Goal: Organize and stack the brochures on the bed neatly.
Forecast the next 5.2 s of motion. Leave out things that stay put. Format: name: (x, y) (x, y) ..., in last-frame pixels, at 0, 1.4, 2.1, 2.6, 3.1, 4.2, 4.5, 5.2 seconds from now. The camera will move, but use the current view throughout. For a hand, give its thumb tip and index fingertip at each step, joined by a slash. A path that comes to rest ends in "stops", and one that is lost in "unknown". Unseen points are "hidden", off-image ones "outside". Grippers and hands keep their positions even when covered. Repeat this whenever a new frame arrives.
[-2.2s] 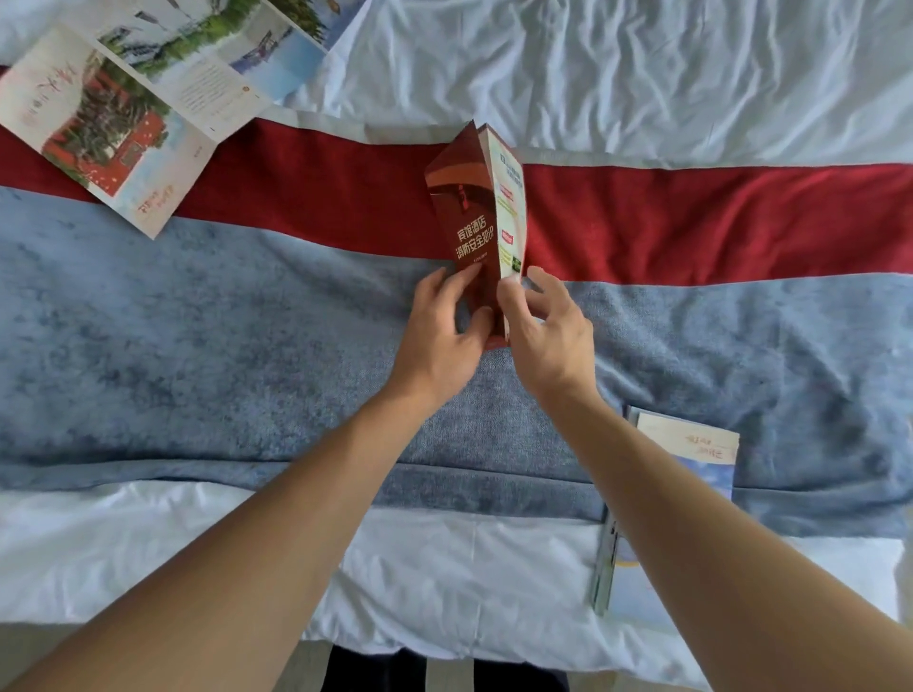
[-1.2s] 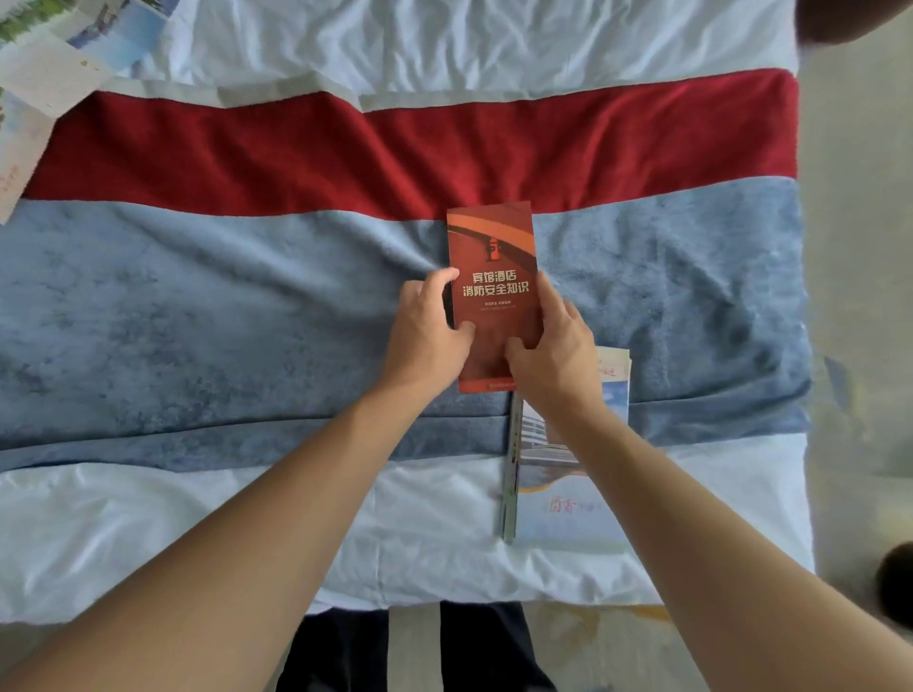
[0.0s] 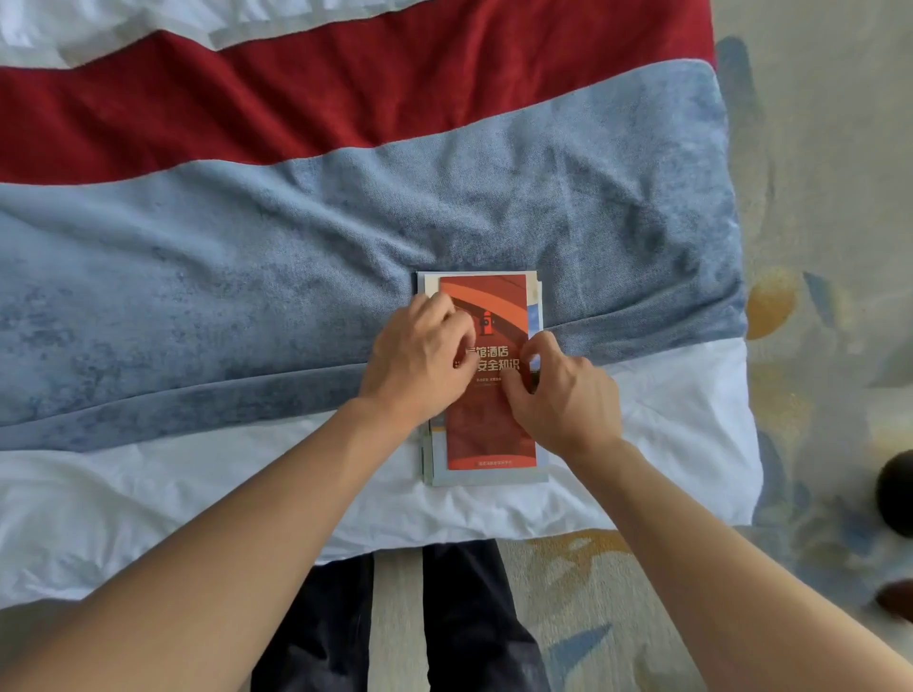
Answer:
red fire safety brochure: (488, 372) (404, 329) stops
left hand: (471, 351)/(459, 346) (337, 248)/(335, 247) outside outside outside (86, 170)/(84, 173) (91, 199)/(101, 210) (159, 246)/(175, 189)
right hand: (507, 370)/(530, 361) (371, 253)/(372, 225) (9, 151)/outside outside outside (150, 202)/(152, 185) (171, 196)/(176, 211) (263, 218)/(266, 199)

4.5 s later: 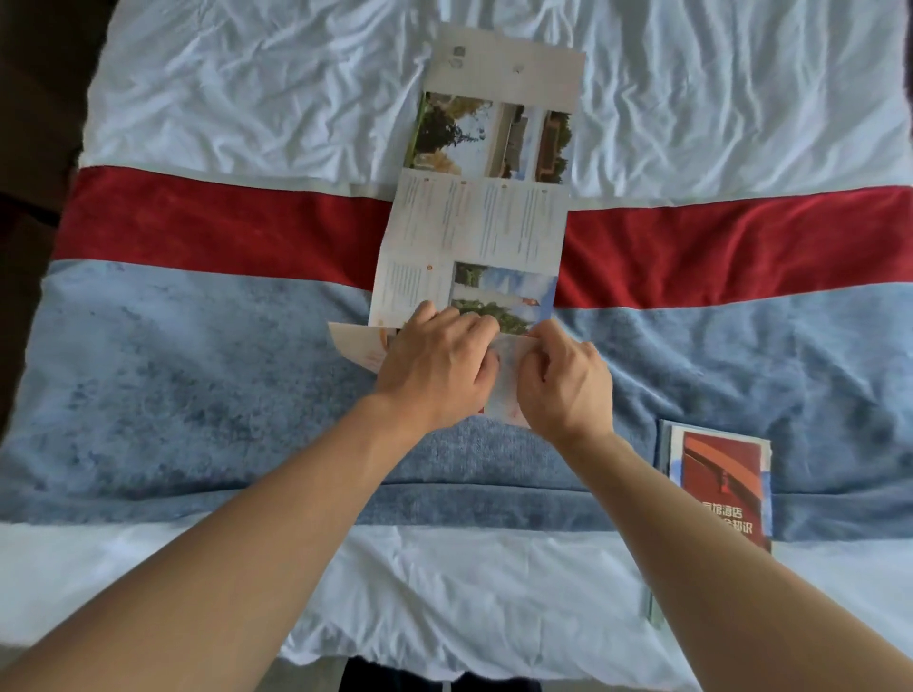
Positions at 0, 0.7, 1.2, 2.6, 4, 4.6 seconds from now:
pink fold-out brochure with red gate photo: (474, 250) (494, 266) (486, 263) (516, 280) (591, 321) (639, 409)
left hand: (486, 342)/(478, 347) (470, 364)/(496, 323) (462, 369)/(496, 303) (503, 310)/(520, 278) (563, 278)/(565, 268) (592, 421)/(618, 376)
right hand: (543, 350)/(537, 359) (560, 359)/(561, 341) (548, 351)/(570, 303) (584, 312)/(604, 284) (627, 341)/(695, 301) (669, 440)/(676, 389)

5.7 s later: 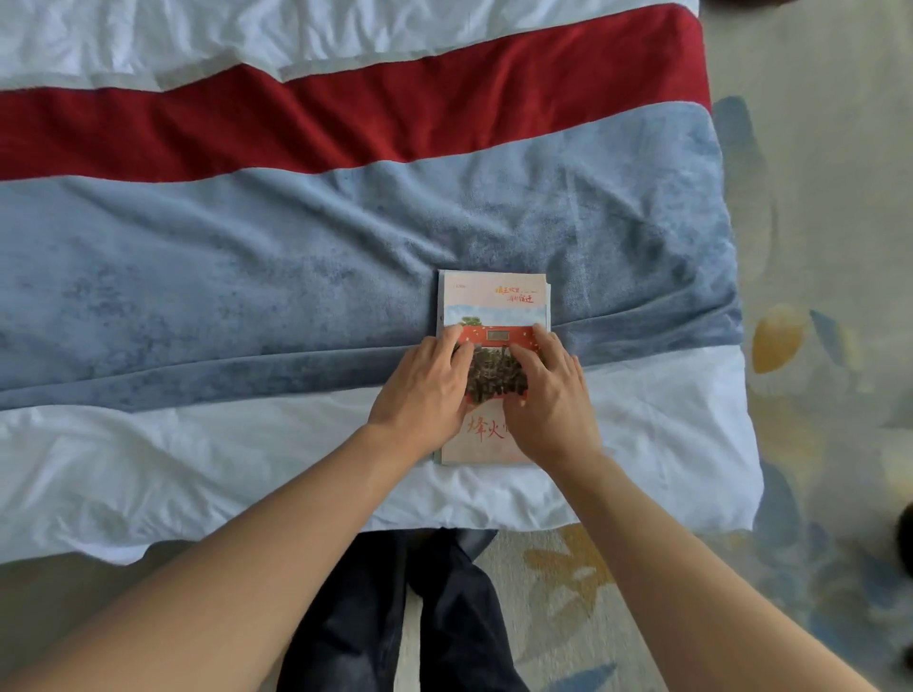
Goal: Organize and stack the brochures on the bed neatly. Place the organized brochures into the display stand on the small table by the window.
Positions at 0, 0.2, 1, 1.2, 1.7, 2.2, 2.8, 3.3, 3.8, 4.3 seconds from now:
pink fold-out brochure with red gate photo: (494, 367) (494, 366) (492, 366) (494, 366) (494, 366) (493, 366) (493, 364) (488, 309) (476, 78) hidden
left hand: (455, 396)/(465, 343) (469, 393)/(474, 343) (472, 371)/(487, 336) (472, 397)/(479, 335) (474, 403)/(455, 307) (472, 403)/(466, 311) (451, 376)/(469, 310) (441, 329)/(458, 254) (397, 128)/outside unknown
right hand: (521, 396)/(517, 349) (513, 391)/(517, 339) (514, 352)/(508, 306) (513, 355)/(547, 308) (512, 352)/(555, 297) (524, 361)/(551, 300) (526, 366)/(555, 308) (525, 311)/(558, 238) (546, 86)/outside unknown

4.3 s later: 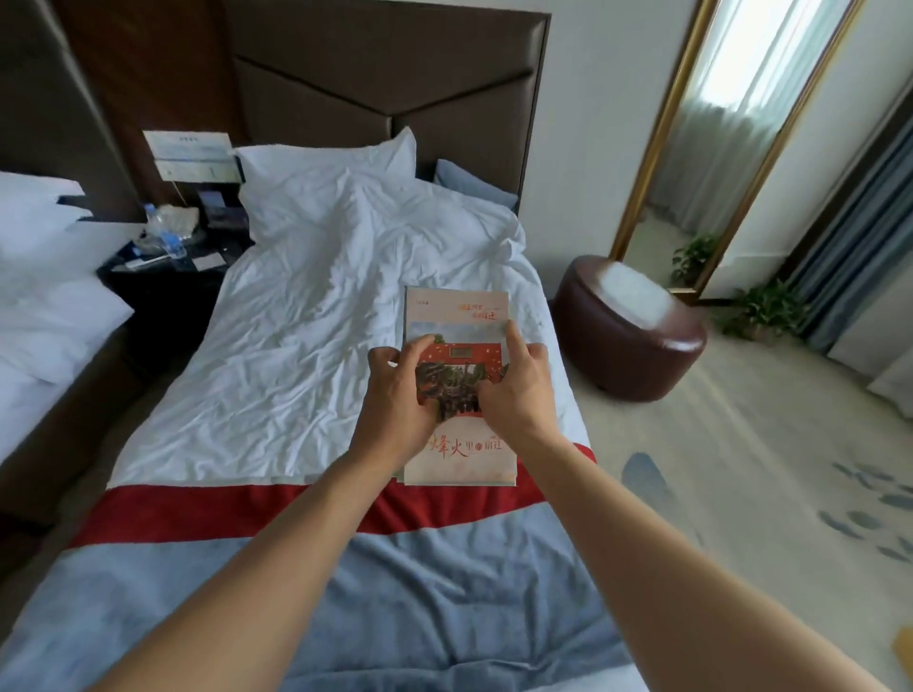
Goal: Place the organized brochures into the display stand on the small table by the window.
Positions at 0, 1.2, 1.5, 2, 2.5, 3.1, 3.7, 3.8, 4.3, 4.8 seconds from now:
pink fold-out brochure with red gate photo: (459, 385) outside outside outside outside outside outside outside outside outside
left hand: (431, 404)/(433, 336) outside outside outside outside outside outside outside outside outside
right hand: (496, 381)/(508, 312) outside outside unknown

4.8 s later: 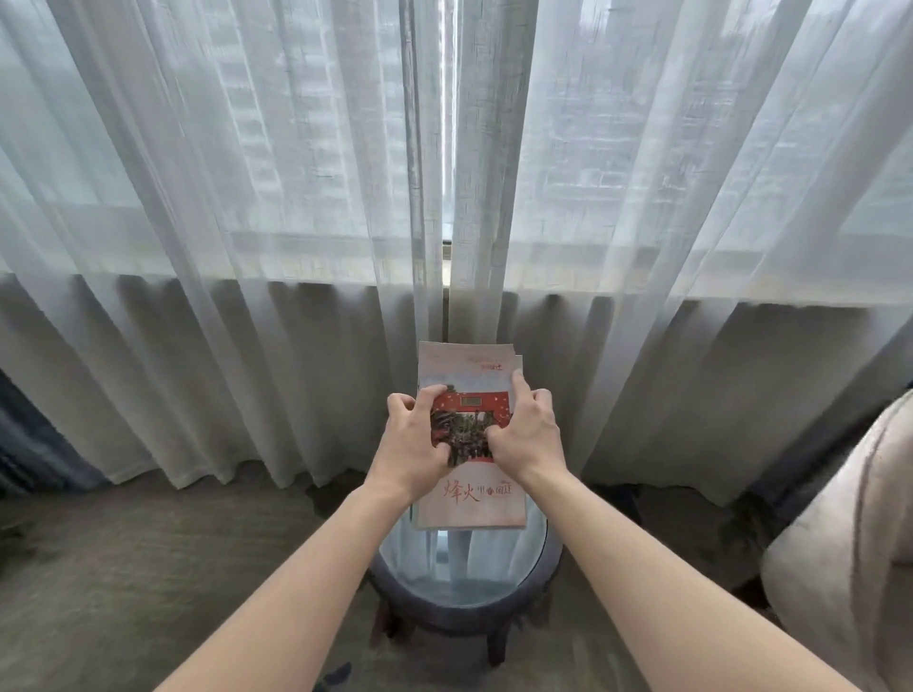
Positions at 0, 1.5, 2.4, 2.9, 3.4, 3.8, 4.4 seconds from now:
pink fold-out brochure with red gate photo: (468, 432) (458, 519) (456, 518) (455, 518) (464, 489) (463, 456) (465, 455)
left hand: (445, 442)/(444, 386) (442, 527)/(443, 494) (445, 507)/(440, 487) (442, 498)/(441, 489) (442, 470)/(445, 463) (438, 452)/(441, 444) (438, 451)/(444, 446)
right hand: (493, 421)/(520, 366) (471, 518)/(484, 488) (470, 516)/(473, 508) (470, 509)/(482, 500) (480, 485)/(487, 474) (480, 460)/(483, 449) (478, 457)/(481, 452)

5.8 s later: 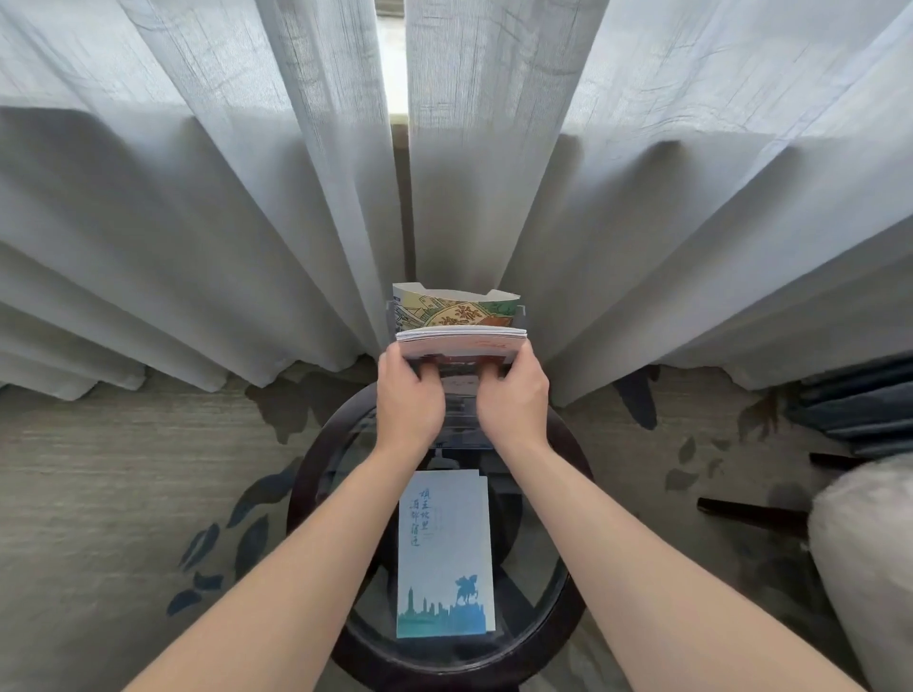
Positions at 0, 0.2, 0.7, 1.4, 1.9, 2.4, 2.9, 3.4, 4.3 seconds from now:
white booklets with teal skyline: (444, 554) (444, 554) (444, 554) (444, 554) (444, 554) (444, 554) (446, 553) (451, 544) (458, 454)
left hand: (423, 354)/(421, 334) (424, 361)/(420, 342) (423, 362)/(420, 352) (437, 378)/(413, 343) (444, 374)/(427, 344) (423, 407)/(396, 379) (431, 528)/(413, 519) (424, 512)/(422, 501) (410, 434)/(405, 404)
right hand: (490, 357)/(491, 334) (488, 362)/(488, 345) (490, 359)/(492, 343) (490, 362)/(510, 328) (491, 356)/(505, 328) (507, 431)/(514, 412) (483, 536)/(485, 524) (484, 521)/(493, 510) (512, 417)/(513, 427)

